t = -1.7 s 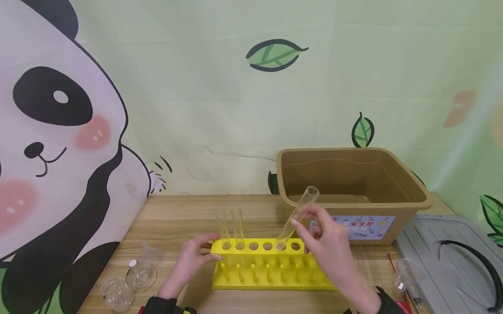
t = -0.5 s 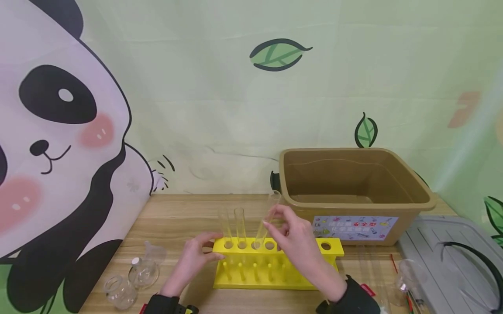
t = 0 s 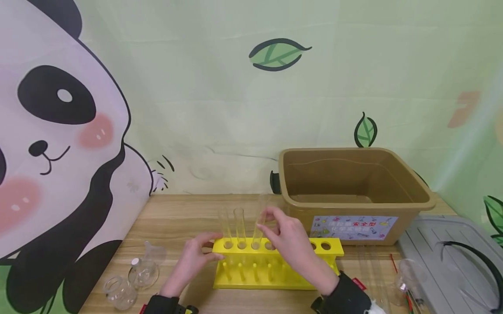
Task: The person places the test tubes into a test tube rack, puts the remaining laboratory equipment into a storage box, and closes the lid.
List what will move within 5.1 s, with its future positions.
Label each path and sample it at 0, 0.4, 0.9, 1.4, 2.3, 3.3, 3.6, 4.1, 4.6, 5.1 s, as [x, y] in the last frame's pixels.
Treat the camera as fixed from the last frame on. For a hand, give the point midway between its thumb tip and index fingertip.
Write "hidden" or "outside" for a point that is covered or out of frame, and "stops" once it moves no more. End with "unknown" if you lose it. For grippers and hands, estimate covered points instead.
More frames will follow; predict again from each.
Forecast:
clear glass test tube: [259, 225] [255, 233] [255, 238] stops
right hand: [256, 219] [252, 220] [252, 224] [252, 227] [254, 225] [272, 222] [281, 223] [302, 220] [324, 218] [341, 230]

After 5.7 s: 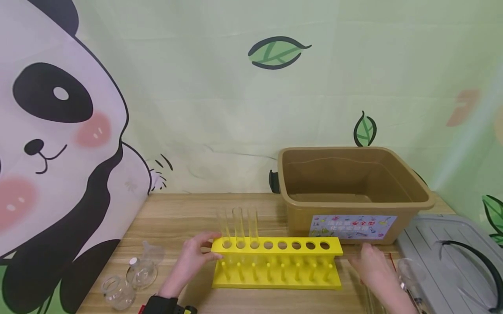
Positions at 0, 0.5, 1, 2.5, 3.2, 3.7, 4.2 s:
clear glass test tube: [366, 277] [366, 277] [366, 279] [361, 269] [356, 258] [345, 246] [325, 234]
right hand: [346, 246] [350, 257] [350, 263] [349, 244] [344, 233] [335, 226] [318, 222]

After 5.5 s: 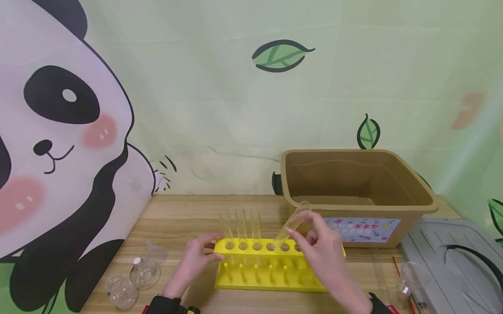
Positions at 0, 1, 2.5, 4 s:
clear glass test tube: [288, 226] [272, 234] [270, 241] [271, 242]
right hand: [285, 222] [268, 223] [266, 228] [330, 227]

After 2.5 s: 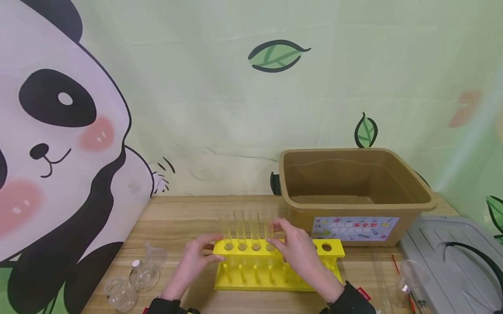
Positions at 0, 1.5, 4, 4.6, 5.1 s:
clear glass test tube: [380, 282] hidden [370, 279] [367, 272] [358, 254]
right hand: [265, 228] [329, 227] [357, 263] [354, 253] [345, 234]

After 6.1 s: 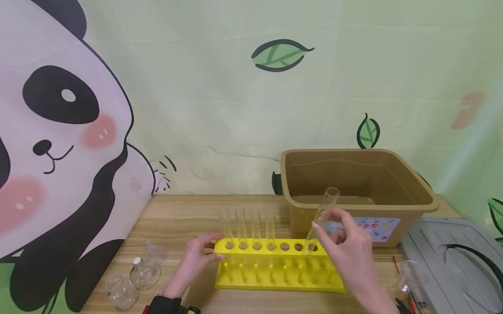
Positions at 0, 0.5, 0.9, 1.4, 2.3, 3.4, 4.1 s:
clear glass test tube: [319, 223] [302, 217] [293, 219] [288, 227] [286, 236] [286, 240] [286, 241]
right hand: [309, 218] [293, 214] [286, 216] [282, 220] [281, 225] [280, 229] [312, 236]

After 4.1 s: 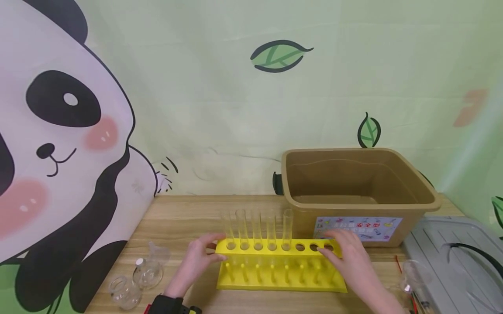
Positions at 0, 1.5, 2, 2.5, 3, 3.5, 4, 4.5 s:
clear glass test tube: [258, 241] [244, 236] [231, 231] [216, 224] [205, 218] [190, 211] [181, 205] [176, 199]
clear glass test tube: [272, 242] [258, 238] [244, 233] [229, 226] [216, 220] [201, 213] [192, 207] [186, 201]
clear glass test tube: [287, 242] [272, 240] [257, 236] [240, 229] [228, 222] [212, 216] [203, 209] [197, 203]
yellow test tube rack: [281, 264] [268, 262] [254, 258] [237, 250] [225, 243] [210, 236] [201, 229] [196, 222]
left hand: [226, 239] [263, 258] [266, 255] [248, 245] [235, 238] [218, 231] [209, 224] [204, 215]
right hand: [313, 236] [305, 243] [291, 242] [289, 235] [290, 233] [305, 209] [311, 204] [309, 206]

